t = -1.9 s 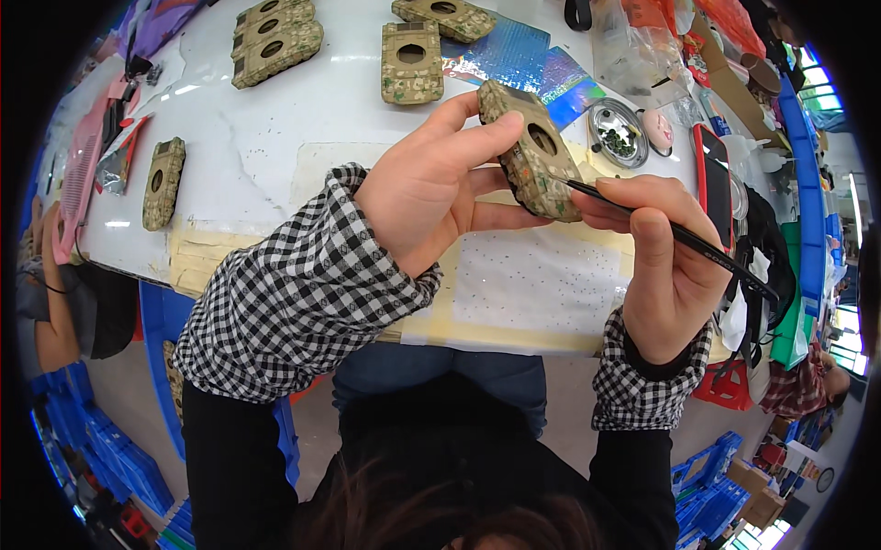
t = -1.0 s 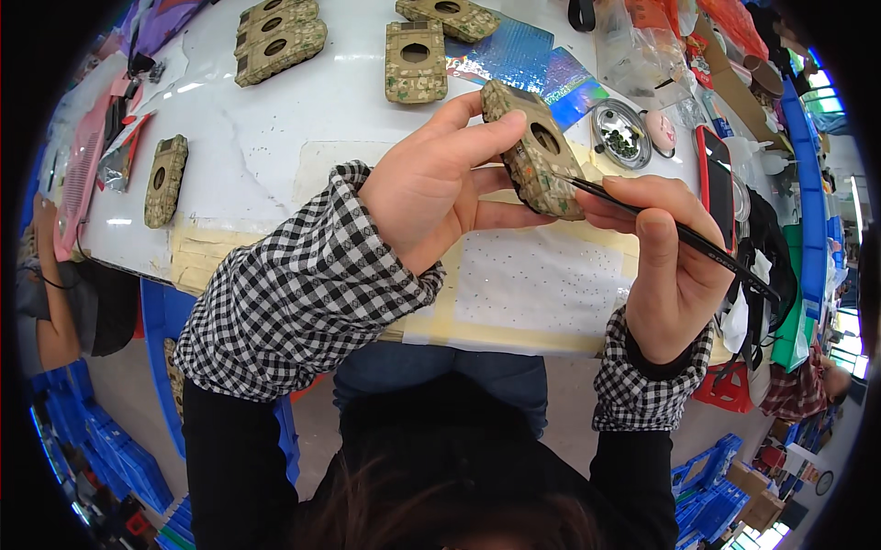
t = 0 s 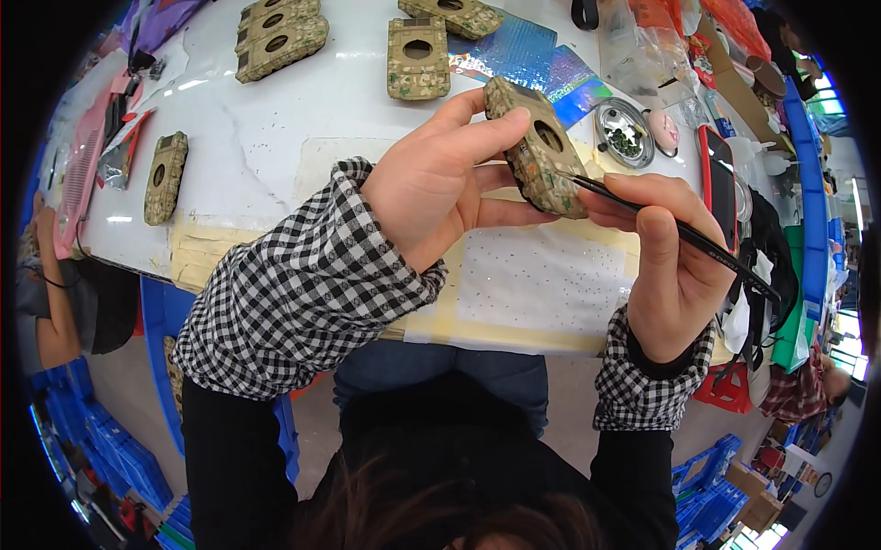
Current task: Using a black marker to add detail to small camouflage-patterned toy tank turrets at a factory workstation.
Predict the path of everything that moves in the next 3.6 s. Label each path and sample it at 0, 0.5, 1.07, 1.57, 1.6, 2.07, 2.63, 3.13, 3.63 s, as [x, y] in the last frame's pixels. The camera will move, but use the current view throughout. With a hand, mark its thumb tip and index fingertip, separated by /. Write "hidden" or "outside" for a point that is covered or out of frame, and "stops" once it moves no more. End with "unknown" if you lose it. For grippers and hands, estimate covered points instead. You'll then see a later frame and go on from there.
left hand: [516, 105]/[536, 101] [511, 106]/[527, 97] [519, 146]/[511, 93] [529, 162]/[513, 94] [529, 161]/[513, 94] unknown
right hand: [654, 207]/[617, 181] [656, 210]/[631, 181] [669, 224]/[644, 181] [656, 226]/[636, 188] stops

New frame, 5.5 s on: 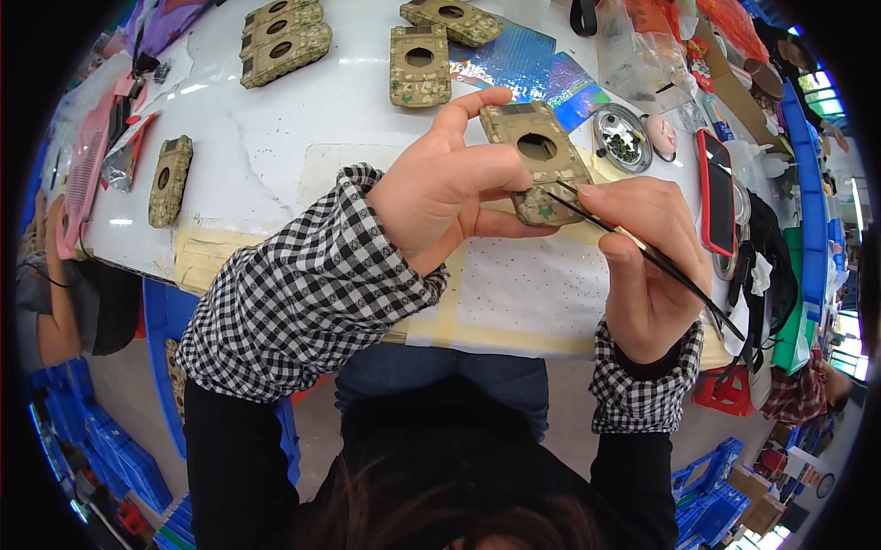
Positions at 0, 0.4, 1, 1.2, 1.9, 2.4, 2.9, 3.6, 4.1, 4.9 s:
camouflage toy tank hull: hidden hidden [539, 160] [536, 157] [559, 188] [562, 195] [561, 194] [556, 190] [550, 181] [554, 188]
black tweezers: [650, 252] [684, 251] [724, 250] [686, 250] [718, 264] [669, 242] [667, 243] [722, 254] [697, 260] [668, 240]
needle glue applicator with wooden handle: hidden hidden [638, 202] [638, 202] [669, 219] [615, 210] [612, 208] [689, 203] [671, 197] [614, 206]

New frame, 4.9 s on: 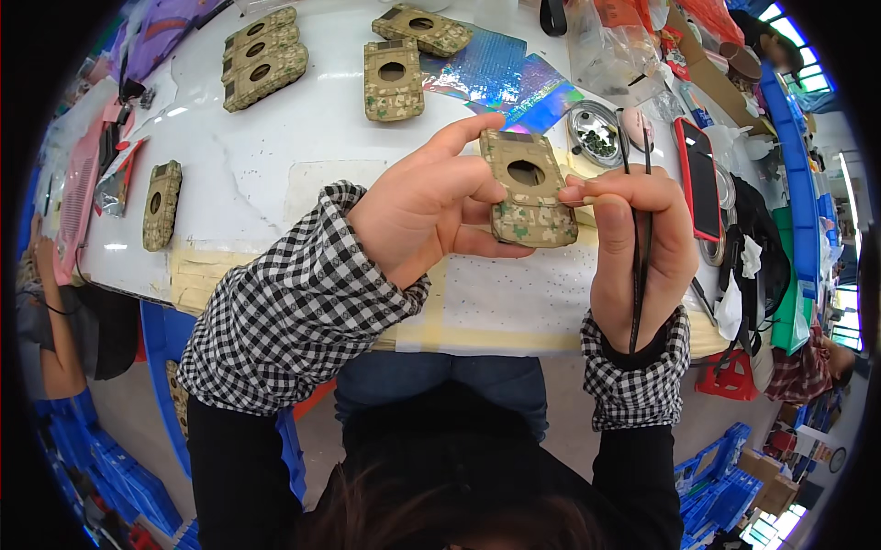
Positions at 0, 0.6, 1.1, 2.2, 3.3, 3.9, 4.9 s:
camouflage toy tank hull: [529, 188] [529, 190] [523, 181] [503, 161] [505, 163] [505, 163] [523, 188]
black tweezers: [643, 230] [637, 229] [695, 242] [631, 324] [629, 322] [631, 323] [642, 206]
needle glue applicator with wooden handle: [588, 201] [583, 200] [663, 190] [612, 189] [612, 189] [612, 189] hidden
left hand: [497, 176]/[509, 131] [499, 177]/[510, 131] [493, 175]/[500, 122] [466, 142]/[480, 108] [467, 144]/[486, 107] [464, 143]/[483, 107] [496, 180]/[505, 128]
right hand: [593, 194]/[595, 185] [584, 196]/[590, 186] [670, 187]/[673, 187] [606, 308]/[598, 299] [601, 306]/[594, 297] [606, 307]/[598, 300] [609, 192]/[571, 190]

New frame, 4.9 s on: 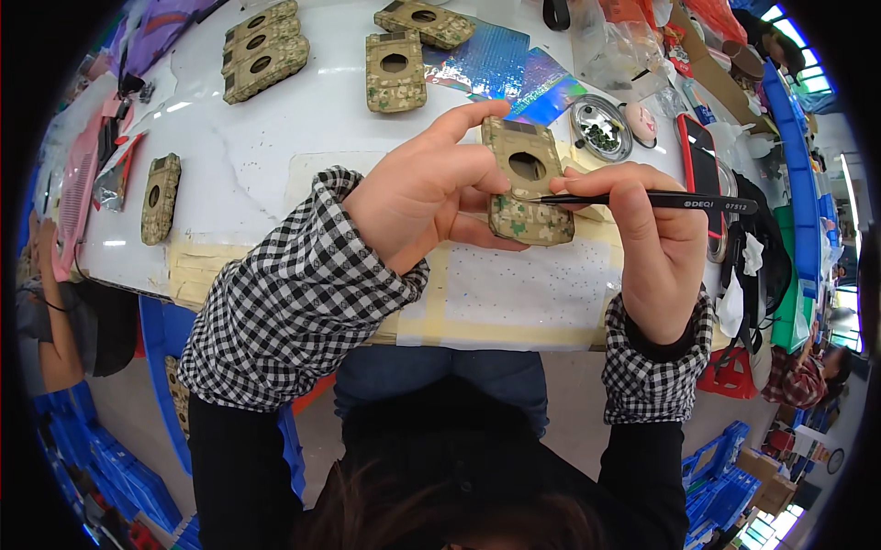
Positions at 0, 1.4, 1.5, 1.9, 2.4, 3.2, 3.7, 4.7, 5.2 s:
black tweezers: [647, 199] [637, 203] [637, 203] [638, 204] [639, 208] [638, 221] [638, 220] [680, 238] [660, 232]
left hand: [501, 172]/[509, 120] [502, 168]/[509, 118] [504, 167]/[509, 118] [511, 178]/[508, 119] [509, 188]/[505, 118] [509, 175]/[509, 121] [506, 176]/[508, 119] [506, 174]/[506, 119] [499, 170]/[503, 120]
right hand: [614, 184]/[575, 182] [603, 191]/[570, 183] [603, 191]/[570, 183] [610, 192]/[577, 181] [620, 199]/[581, 182] [590, 215]/[574, 191] [592, 215]/[574, 191] [678, 231]/[646, 189] [630, 193]/[641, 182]

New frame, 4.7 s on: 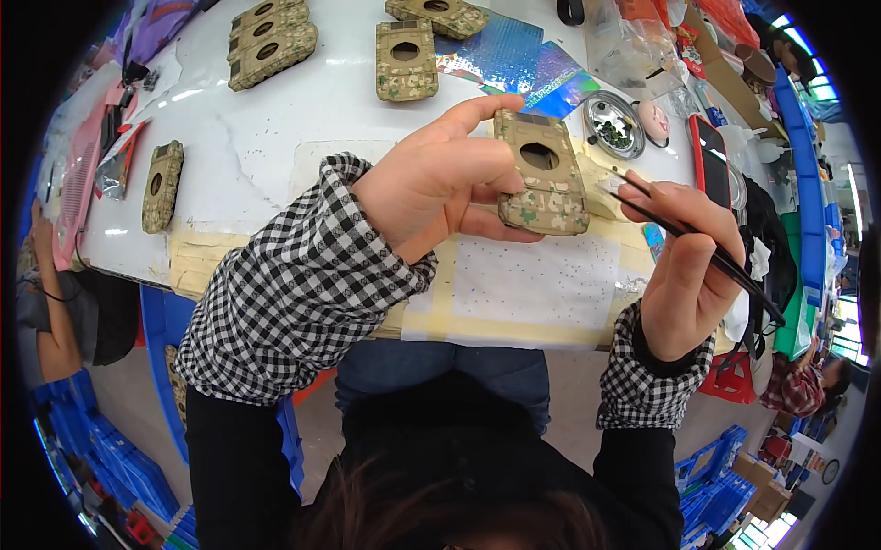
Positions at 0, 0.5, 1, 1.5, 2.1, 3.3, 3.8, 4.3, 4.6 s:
black tweezers: [695, 241] [672, 233] [692, 254] [666, 237] [705, 246] [650, 283] stops
needle glue applicator with wooden handle: hidden [633, 184] [640, 206] [617, 195] [672, 190] [621, 190] stops
left hand: [520, 167]/[519, 112] [512, 163]/[516, 112] [518, 166]/[520, 115] [522, 169]/[529, 118] [520, 170]/[525, 116] [507, 157]/[507, 108] [506, 160]/[510, 109] [509, 160]/[508, 107] [502, 159]/[514, 109]
right hand: [694, 234]/[663, 189] [642, 192]/[654, 181] [643, 208]/[655, 189] [625, 191]/[624, 183] [678, 186]/[677, 183] [615, 274]/[615, 267] [607, 272]/[608, 266] stops

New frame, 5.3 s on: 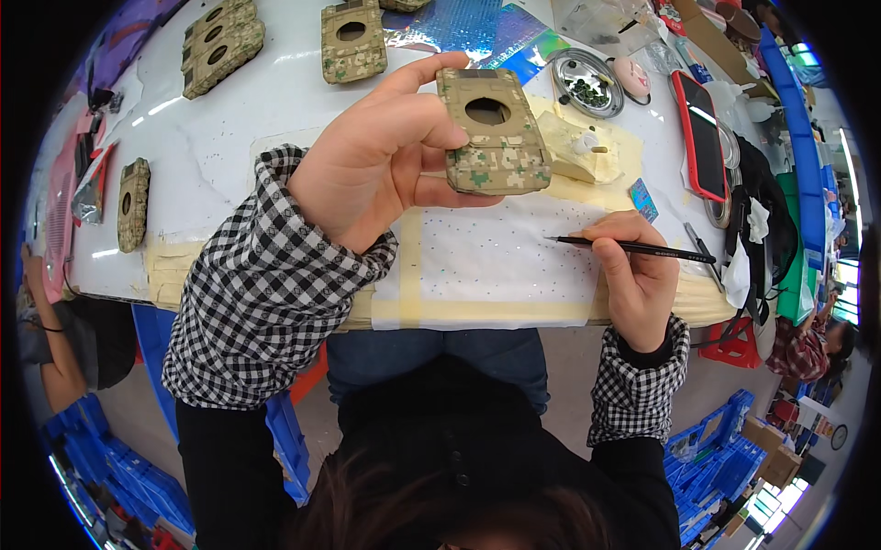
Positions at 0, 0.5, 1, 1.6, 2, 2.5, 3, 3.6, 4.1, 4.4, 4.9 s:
black tweezers: [633, 247] [641, 256] [634, 249] [602, 342] [563, 366] [666, 325] [657, 195] [647, 200] [645, 203] stops
right hand: [594, 240]/[592, 235] [600, 246]/[599, 239] [592, 242]/[592, 235] [562, 312]/[581, 297] [533, 348]/[551, 338] [591, 314]/[620, 277] [582, 193]/[577, 164] [563, 197]/[567, 165] [567, 200]/[568, 172] [565, 203]/[563, 172] [554, 201]/[566, 165]

